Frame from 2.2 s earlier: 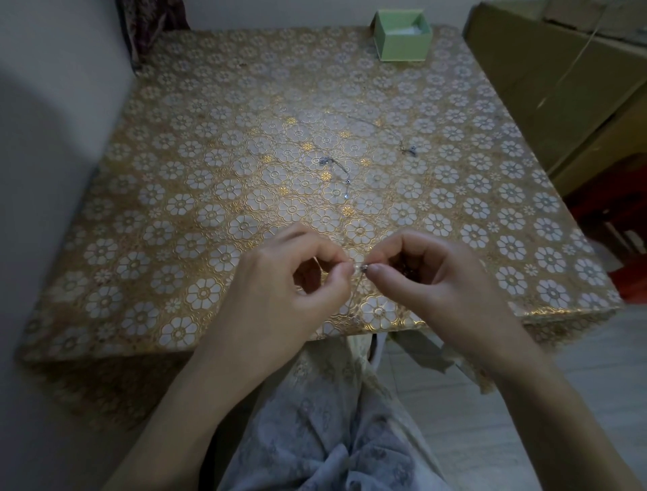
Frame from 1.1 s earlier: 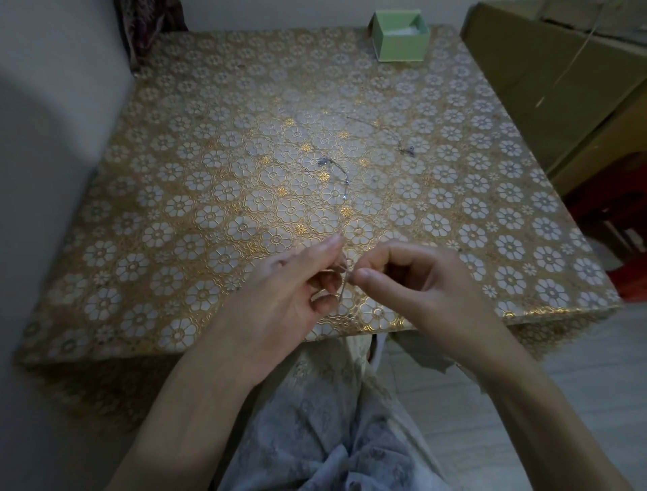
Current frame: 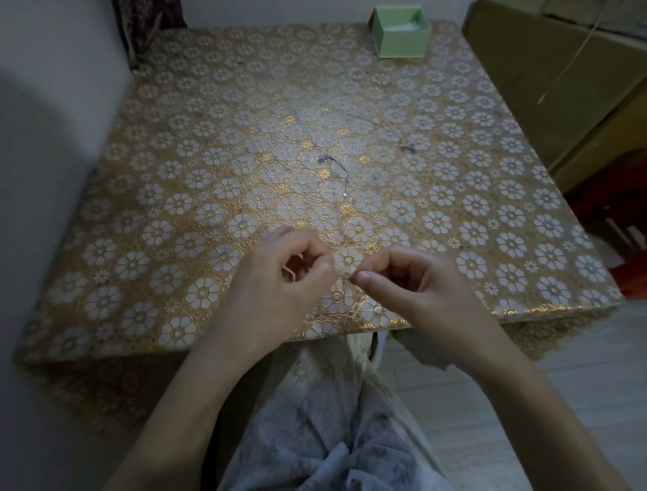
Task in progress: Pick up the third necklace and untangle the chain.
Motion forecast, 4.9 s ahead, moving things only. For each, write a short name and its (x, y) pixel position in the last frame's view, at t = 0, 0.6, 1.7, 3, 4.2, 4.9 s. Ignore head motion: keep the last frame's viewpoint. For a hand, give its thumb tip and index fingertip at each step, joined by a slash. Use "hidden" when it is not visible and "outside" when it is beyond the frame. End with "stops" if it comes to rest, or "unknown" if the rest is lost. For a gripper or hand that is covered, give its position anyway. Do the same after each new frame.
thin silver chain necklace: (344, 275) (349, 272) (351, 273) (365, 279) stops
left hand: (336, 256)/(329, 278) (342, 253)/(348, 270) (345, 264)/(339, 293) (349, 259)/(347, 264) (367, 275)/(352, 279) (373, 283)/(371, 285)
right hand: (351, 278)/(351, 289) (357, 272)/(351, 280) (362, 271)/(356, 281) (373, 280)/(367, 291) (374, 275)/(366, 284) (369, 276)/(367, 290)

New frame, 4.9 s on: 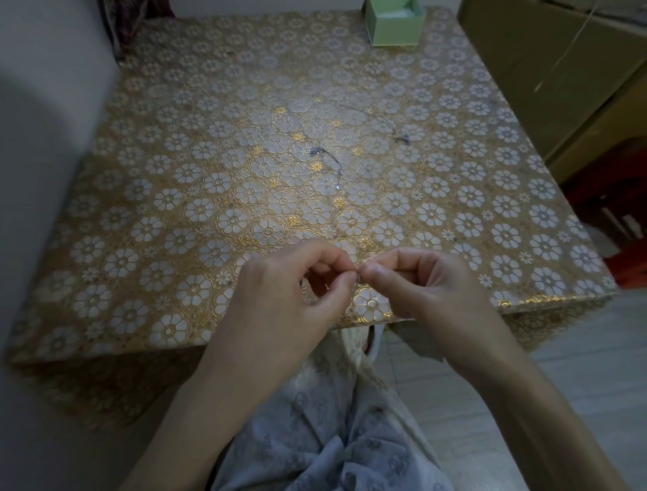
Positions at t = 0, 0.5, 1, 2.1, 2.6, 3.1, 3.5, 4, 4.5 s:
left hand: (362, 277)/(361, 279) (365, 283)/(361, 288) (371, 285)/(369, 282) (357, 277)/(362, 289) (368, 287)/(364, 286) (360, 278)/(362, 271) (358, 274)/(355, 282) (351, 270)/(354, 276) (354, 261)/(354, 250)
right hand: (358, 270)/(357, 284) (355, 271)/(358, 285) (366, 283)/(371, 289) (364, 285)/(367, 292) (359, 287)/(364, 296) (361, 284)/(365, 291) (370, 270)/(369, 278) (361, 277)/(361, 287) (369, 279)/(377, 289)

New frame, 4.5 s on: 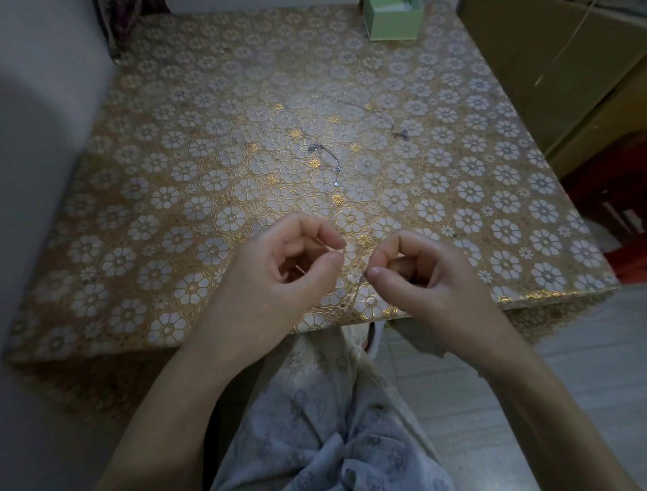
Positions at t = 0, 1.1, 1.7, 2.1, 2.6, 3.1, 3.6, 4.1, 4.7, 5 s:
thin silver chain necklace: (362, 274) (364, 264) (362, 272) (368, 267) (361, 266) (362, 261) (362, 262) (364, 261) (366, 266) (373, 261)
left hand: (350, 258)/(350, 247) (367, 264)/(367, 275) (370, 273)/(357, 272) (359, 277)/(375, 281) (355, 266)/(365, 266) (352, 262)/(366, 262) (369, 272)/(381, 265) (364, 260)/(372, 260) (362, 268)/(363, 284) (391, 319)/(383, 328)
right hand: (366, 275)/(374, 286) (373, 264)/(365, 275) (367, 274)/(361, 283) (375, 264)/(370, 275) (367, 262)/(366, 272) (366, 257)/(364, 267) (364, 256)/(367, 265) (369, 256)/(371, 266) (373, 253)/(371, 262) (377, 245)/(379, 255)

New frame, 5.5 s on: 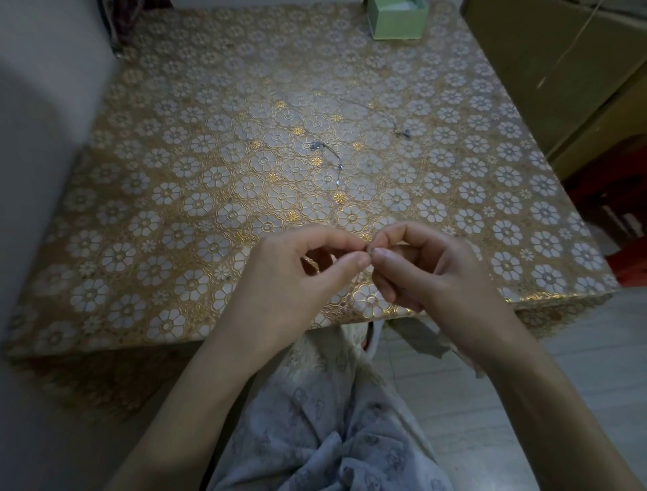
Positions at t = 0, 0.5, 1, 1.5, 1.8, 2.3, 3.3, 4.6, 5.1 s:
thin silver chain necklace: (369, 251) (368, 257) (367, 259) (365, 272) (363, 283) (369, 278) (368, 264) (369, 271) (366, 274)
left hand: (377, 254)/(380, 246) (374, 256)/(374, 263) (365, 261)/(368, 263) (365, 274)/(362, 279) (375, 291)/(367, 293) (369, 279)/(358, 277) (370, 266)/(375, 266) (362, 264)/(364, 272) (357, 269)/(349, 275)
right hand: (366, 249)/(370, 260) (370, 253)/(377, 265) (367, 257)/(371, 270) (367, 276)/(368, 281) (363, 283)/(362, 282) (372, 281)/(378, 286) (363, 267)/(369, 273) (368, 273)/(376, 280) (369, 277)/(376, 283)

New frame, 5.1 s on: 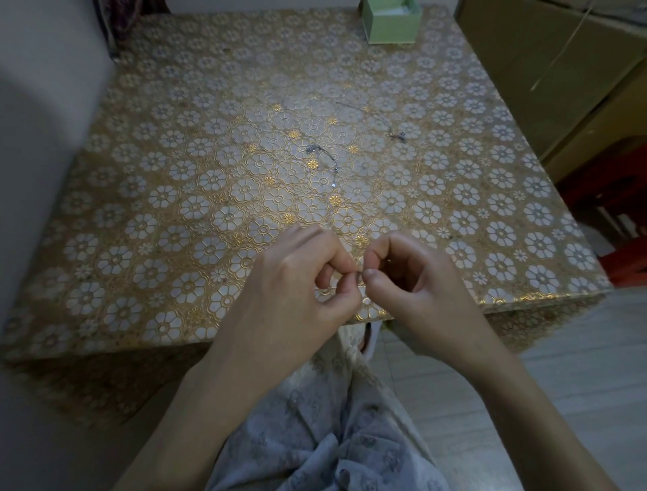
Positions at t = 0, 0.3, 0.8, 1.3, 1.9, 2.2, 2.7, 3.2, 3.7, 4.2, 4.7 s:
left hand: (351, 270)/(343, 276) (354, 281)/(350, 283) (365, 282)/(365, 288) (364, 287)/(357, 292) (358, 284)/(355, 288) (362, 277)/(358, 275) (354, 278)/(345, 267) (358, 282)/(364, 282) (353, 279)/(357, 281) (352, 278)/(359, 282) (360, 280)/(364, 281)
right hand: (362, 278)/(369, 284) (365, 275)/(372, 282) (370, 274)/(367, 281) (356, 286)/(360, 295) (365, 285)/(370, 296) (363, 276)/(363, 287) (365, 272)/(368, 283) (359, 268)/(360, 284) (353, 279)/(353, 286) (352, 282)/(356, 290) (356, 281)/(363, 286)

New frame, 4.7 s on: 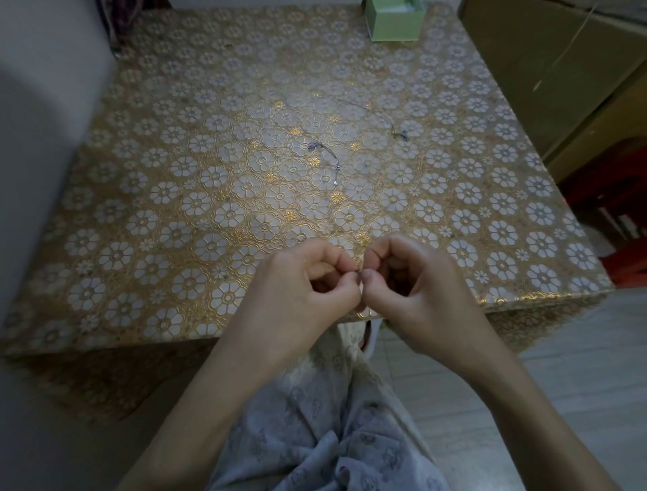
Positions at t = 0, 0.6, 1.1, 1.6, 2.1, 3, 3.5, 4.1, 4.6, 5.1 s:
thin silver chain necklace: (360, 275) (363, 274) (362, 276) (362, 277) (363, 281) (365, 277) (363, 280) (359, 281) (365, 293) (362, 290)
left hand: (362, 277)/(365, 278) (363, 274)/(364, 274) (359, 281)/(362, 287) (361, 280)/(363, 286) (358, 277)/(359, 282) (363, 282)/(364, 285) (362, 284)/(362, 289) (366, 280)/(363, 285) (365, 299)/(368, 297) (372, 294)/(365, 287)
right hand: (358, 278)/(365, 283) (363, 274)/(371, 284) (359, 275)/(367, 289) (363, 279)/(369, 288) (373, 278)/(378, 288) (368, 275)/(373, 289) (363, 277)/(367, 288) (356, 286)/(359, 290) (359, 293)/(368, 299) (354, 290)/(363, 295)

